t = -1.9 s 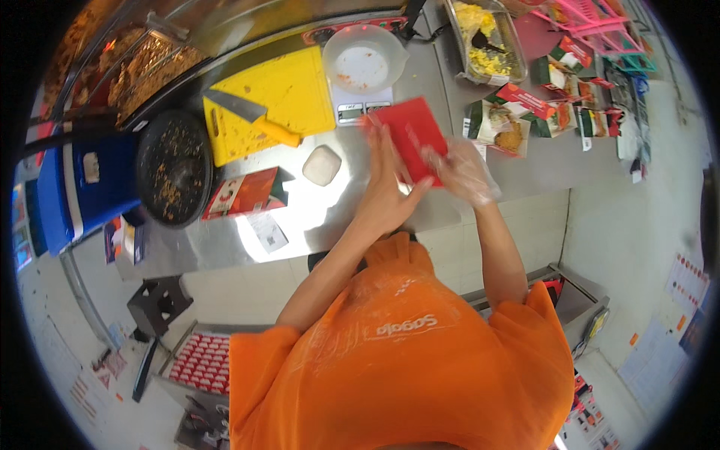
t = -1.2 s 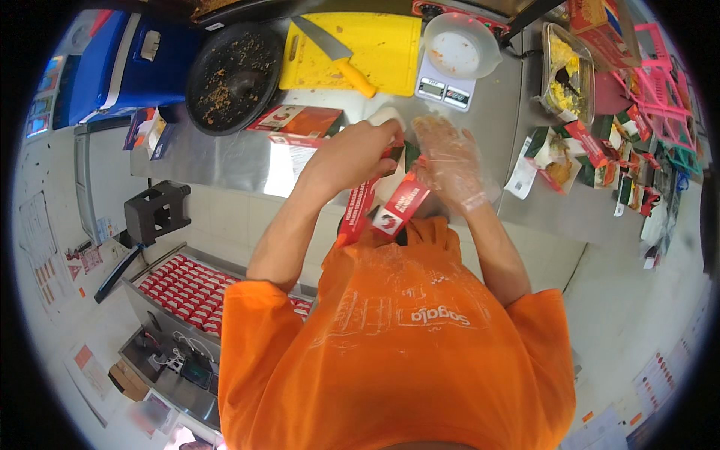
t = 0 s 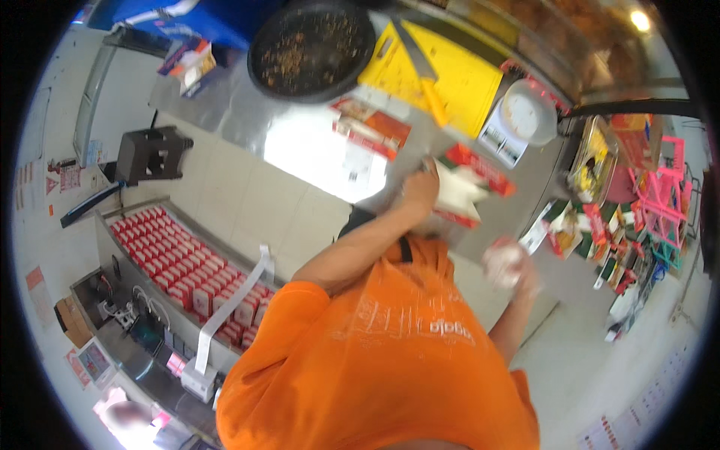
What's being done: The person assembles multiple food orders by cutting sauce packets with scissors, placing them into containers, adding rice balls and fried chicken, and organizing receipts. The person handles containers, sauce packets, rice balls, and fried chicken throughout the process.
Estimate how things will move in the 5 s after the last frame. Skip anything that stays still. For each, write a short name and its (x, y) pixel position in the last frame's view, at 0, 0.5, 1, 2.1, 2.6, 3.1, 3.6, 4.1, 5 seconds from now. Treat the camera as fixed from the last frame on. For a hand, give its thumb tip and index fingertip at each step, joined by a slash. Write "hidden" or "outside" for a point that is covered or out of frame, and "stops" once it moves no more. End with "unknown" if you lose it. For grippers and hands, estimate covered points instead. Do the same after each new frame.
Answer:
dark stone pestle: (333, 54) (333, 54) (333, 54) (333, 54) (333, 54) (322, 65) (306, 33) (346, 13) (337, 52)
left hand: (427, 180)/(424, 159) (421, 177)/(433, 164) (256, 99)/(256, 99) (250, 102)/(250, 103) (256, 101)/(256, 101) (266, 95)/(265, 95) (263, 96)/(261, 94) (264, 101)/(261, 100) (263, 100)/(261, 101)
right hand: (506, 254)/(493, 237) (451, 194)/(456, 183) outside outside (354, 41)/(356, 23) (336, 86)/(349, 57) (335, 31)/(340, 29) (366, 31)/(371, 22) (353, 69)/(367, 56)

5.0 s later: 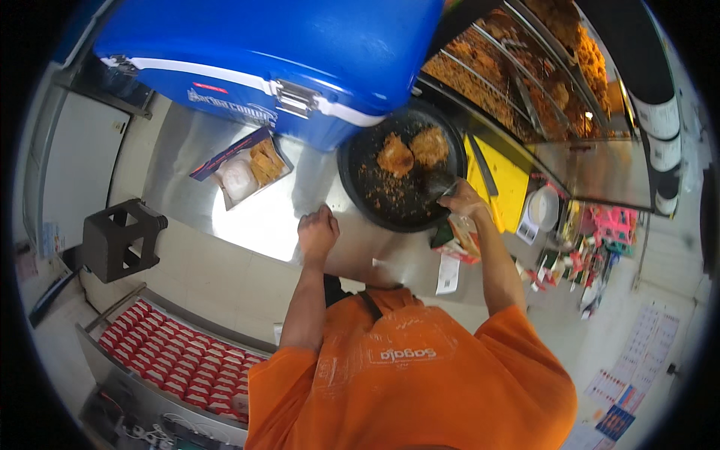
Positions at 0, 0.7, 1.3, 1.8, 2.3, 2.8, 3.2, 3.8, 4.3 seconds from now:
red paper meal box: hidden (516, 277) (516, 277) (516, 277) (516, 277) (514, 274) (512, 258) stops
red paper meal box: (458, 238) (458, 238) (465, 234) (481, 236) stops
fried chicken piece: (395, 156) (405, 187) (452, 216) (480, 235) stops
fried chicken piece: (429, 146) (429, 146) (429, 146) (429, 146) (463, 163) (512, 290) (516, 265) (513, 260) (521, 262)
short white receipt: (448, 273) (448, 273) (448, 273) (448, 273) (448, 273) (448, 273) (448, 273) (448, 273) (484, 269)
left hand: (330, 218)/(327, 218) (342, 224)/(342, 222) (427, 236)/(426, 211) (420, 262)/(419, 250) (390, 274)/(389, 265) (487, 297)/(499, 282) (485, 277)/(489, 271) (495, 279)/(498, 272) (467, 298)/(475, 276)
right hand: (442, 196)/(447, 177) (409, 186)/(419, 170) (457, 231)/(462, 221) (431, 178)/(436, 168) (475, 164)/(469, 143) (517, 283)/(513, 275) (523, 262)/(520, 253) (517, 260)/(518, 259) (492, 273)/(495, 271)

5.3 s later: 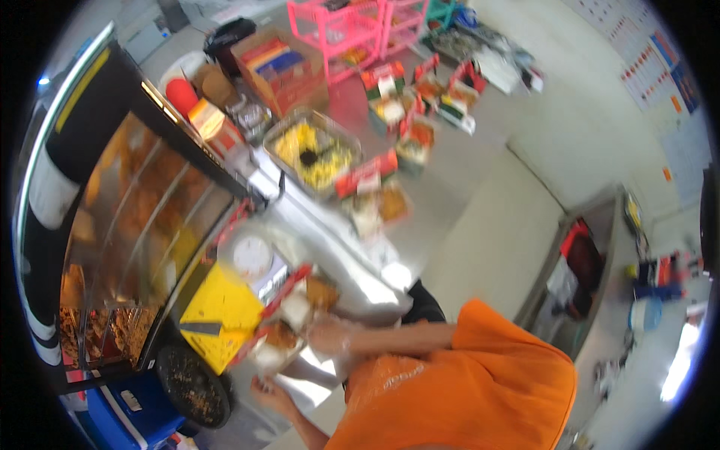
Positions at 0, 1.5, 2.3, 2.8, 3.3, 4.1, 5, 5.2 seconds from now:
red paper meal box: (306, 298) (306, 298) (306, 298) (306, 298) (306, 298) (306, 298) (301, 297) (311, 274)
red paper meal box: (270, 343) (270, 343) (270, 343) (270, 343) (270, 343) (270, 343) (280, 345) (290, 329)
black-handled scissors: hidden (498, 71) (452, 1) (466, 25) (461, 32) hidden hidden hidden
orange sauce packet: hidden outside outside outside outside (486, 81) (287, 305) (301, 279)
orange sauce packet: hidden outside (409, 4) (452, 28) (456, 38) (473, 150) (285, 332) (285, 332)
left hand: (271, 373)/(259, 370) outside outside (453, 28)/(440, 13) (464, 47)/(454, 39) (459, 145)/(452, 147) (267, 369)/(249, 374) (289, 349)/(272, 347)
right hand: (312, 341)/(308, 333) (502, 71)/(496, 75) (469, 9)/(450, 8) (486, 25)/(466, 38) (481, 27)/(462, 47) (409, 89)/(393, 86) (322, 311)/(309, 303) (325, 286)/(313, 278)

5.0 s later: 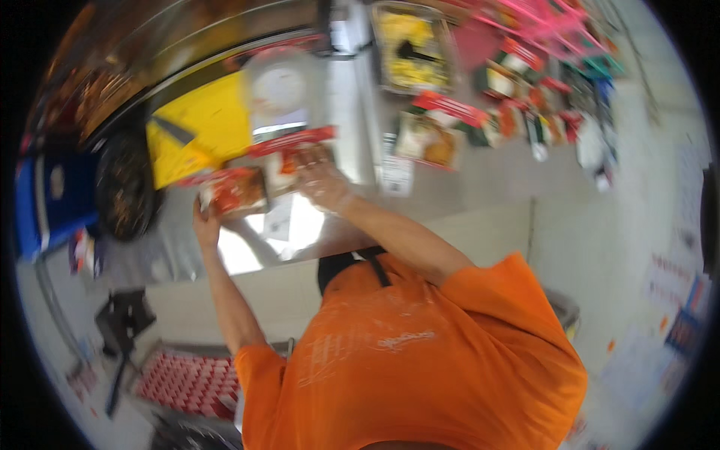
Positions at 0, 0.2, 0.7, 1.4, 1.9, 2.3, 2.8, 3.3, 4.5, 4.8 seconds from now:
red paper meal box: (292, 160) (322, 146) (346, 140) stops
red paper meal box: (234, 191) (256, 182) (272, 161) (268, 183) stops
orange sauce packet: (288, 164) (331, 151) (331, 151) hidden hidden hidden hidden hidden hidden hidden
white order receipt: hidden hidden hidden hidden hidden hidden (58, 289) (219, 317) (230, 426) (235, 430)
long receipt strip: hidden hidden hidden hidden hidden hidden hidden outside outside (318, 440)
left hand: (206, 208)/(185, 203) (241, 201)/(225, 188) (326, 227)/(315, 214) unknown
right hand: (301, 187)/(294, 169) (324, 166)/(318, 150) (304, 188)/(303, 184) unknown

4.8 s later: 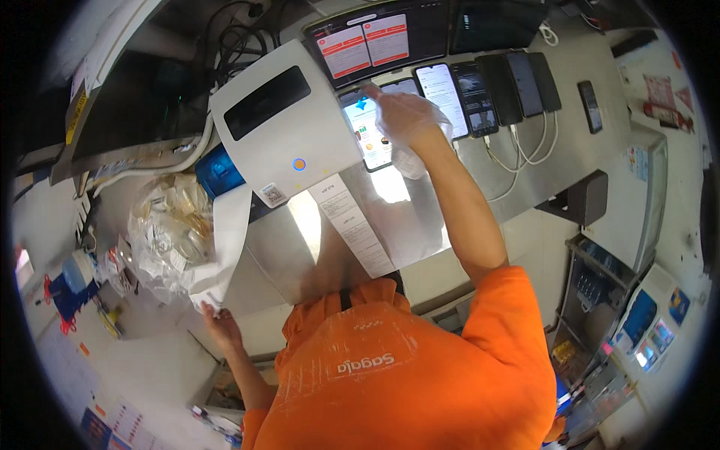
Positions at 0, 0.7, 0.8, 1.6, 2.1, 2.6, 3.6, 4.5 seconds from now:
white order receipt: (408, 163) (421, 197) (420, 197) (422, 240) (525, 246) (388, 403) (444, 442) hidden
long receipt strip: (227, 247) (232, 272) (238, 272) (244, 284) (455, 203) (425, 379) (454, 449) (427, 449)
torn receipt with QR code: hidden hidden hidden hidden hidden hidden (482, 427) outside
left hand: (207, 305)/(202, 296) (198, 311)/(177, 293) (209, 309)/(189, 289) (278, 320)/(276, 307) (263, 260)/(253, 235) (476, 383)/(483, 373) (471, 438)/(473, 434) outside
right hand: (390, 118)/(379, 93) (411, 161)/(395, 131) (410, 161)/(393, 132) (384, 228)/(369, 182) (457, 264)/(460, 248) (408, 392)/(408, 379) (450, 444)/(457, 441) outside

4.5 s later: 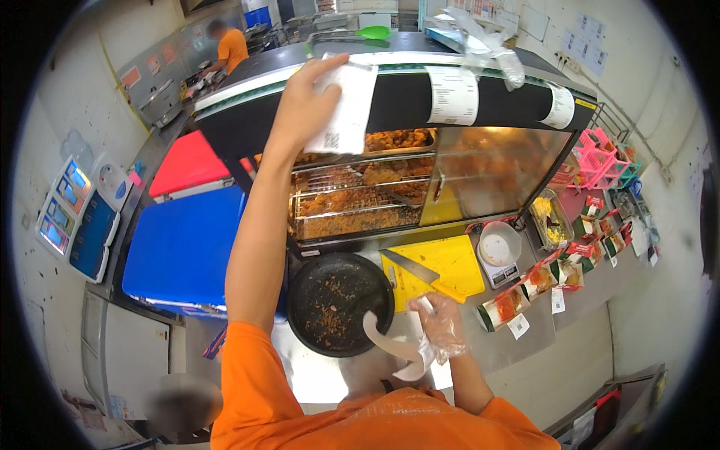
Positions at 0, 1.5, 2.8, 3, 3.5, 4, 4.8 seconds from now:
long receipt strip: (399, 349) (463, 340) (400, 309) (382, 300) (370, 308) (360, 355) (344, 320)
torn receipt with QR code: (343, 107) (443, 104) stops
torn white receipt piece: hidden hidden (354, 240) (343, 246) (328, 270) (316, 369) (320, 339)
left hand: (325, 88)/(336, 61) (447, 84)/(464, 64) (394, 264)/(380, 252) (384, 265)/(372, 255) (363, 280)/(356, 272) (308, 354)/(310, 351) (325, 303)/(322, 291)
right hand: (409, 304)/(410, 304) (462, 303)/(462, 305) (401, 282)/(404, 286) (391, 291)/(404, 293) (362, 341)/(372, 338) (336, 317)/(352, 319) (356, 316)/(363, 324)

